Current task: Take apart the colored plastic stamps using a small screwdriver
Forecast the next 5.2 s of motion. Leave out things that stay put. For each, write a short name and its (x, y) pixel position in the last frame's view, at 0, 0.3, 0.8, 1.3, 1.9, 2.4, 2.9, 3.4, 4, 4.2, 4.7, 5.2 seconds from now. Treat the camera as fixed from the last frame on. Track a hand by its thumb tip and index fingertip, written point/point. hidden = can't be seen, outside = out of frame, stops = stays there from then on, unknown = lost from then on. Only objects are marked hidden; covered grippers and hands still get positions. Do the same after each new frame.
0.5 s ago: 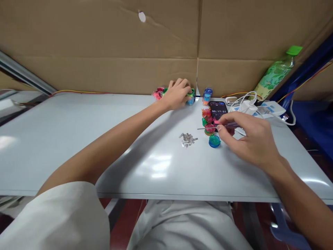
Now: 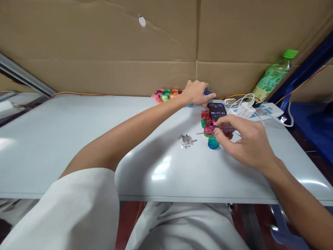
small screwdriver with dark purple handle: (224, 130) (225, 128) (231, 138) (216, 160) (240, 136) (244, 133) (244, 133) (245, 133) (245, 134) (246, 133) (227, 151) (223, 153)
blue and clear plastic stamp: (207, 93) (209, 92) (189, 130) (194, 153) (221, 122) (226, 119) (228, 120) (227, 121) (228, 123) (228, 123) (205, 143) (188, 149)
left hand: (214, 96)/(206, 94) (209, 92)/(205, 89) (190, 132)/(195, 125) (196, 153)/(206, 142) (213, 140)/(213, 139) (210, 140)/(210, 140) (211, 141)/(211, 142) (212, 148)/(208, 150) (214, 143)/(211, 143) (216, 144)/(214, 141) (205, 142)/(205, 140) (201, 141)/(192, 140)
right hand: (220, 131)/(218, 130) (223, 127)/(221, 127) (225, 120)/(219, 117) (200, 169)/(195, 136) (215, 136)/(223, 102) (216, 134)/(226, 98) (217, 135)/(226, 99) (217, 135)/(226, 98) (216, 136)/(226, 98) (218, 136)/(226, 99) (203, 166)/(201, 117) (204, 157)/(200, 123)

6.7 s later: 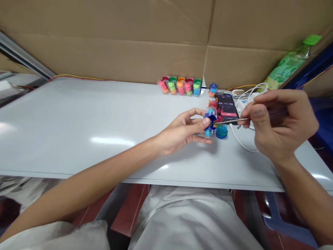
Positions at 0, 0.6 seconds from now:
small screwdriver with dark purple handle: (251, 119) (245, 113)
blue and clear plastic stamp: (210, 122) (205, 117)
left hand: (214, 121)/(209, 118) (212, 118)/(204, 109)
right hand: (253, 106)/(258, 100) (246, 106)/(243, 99)

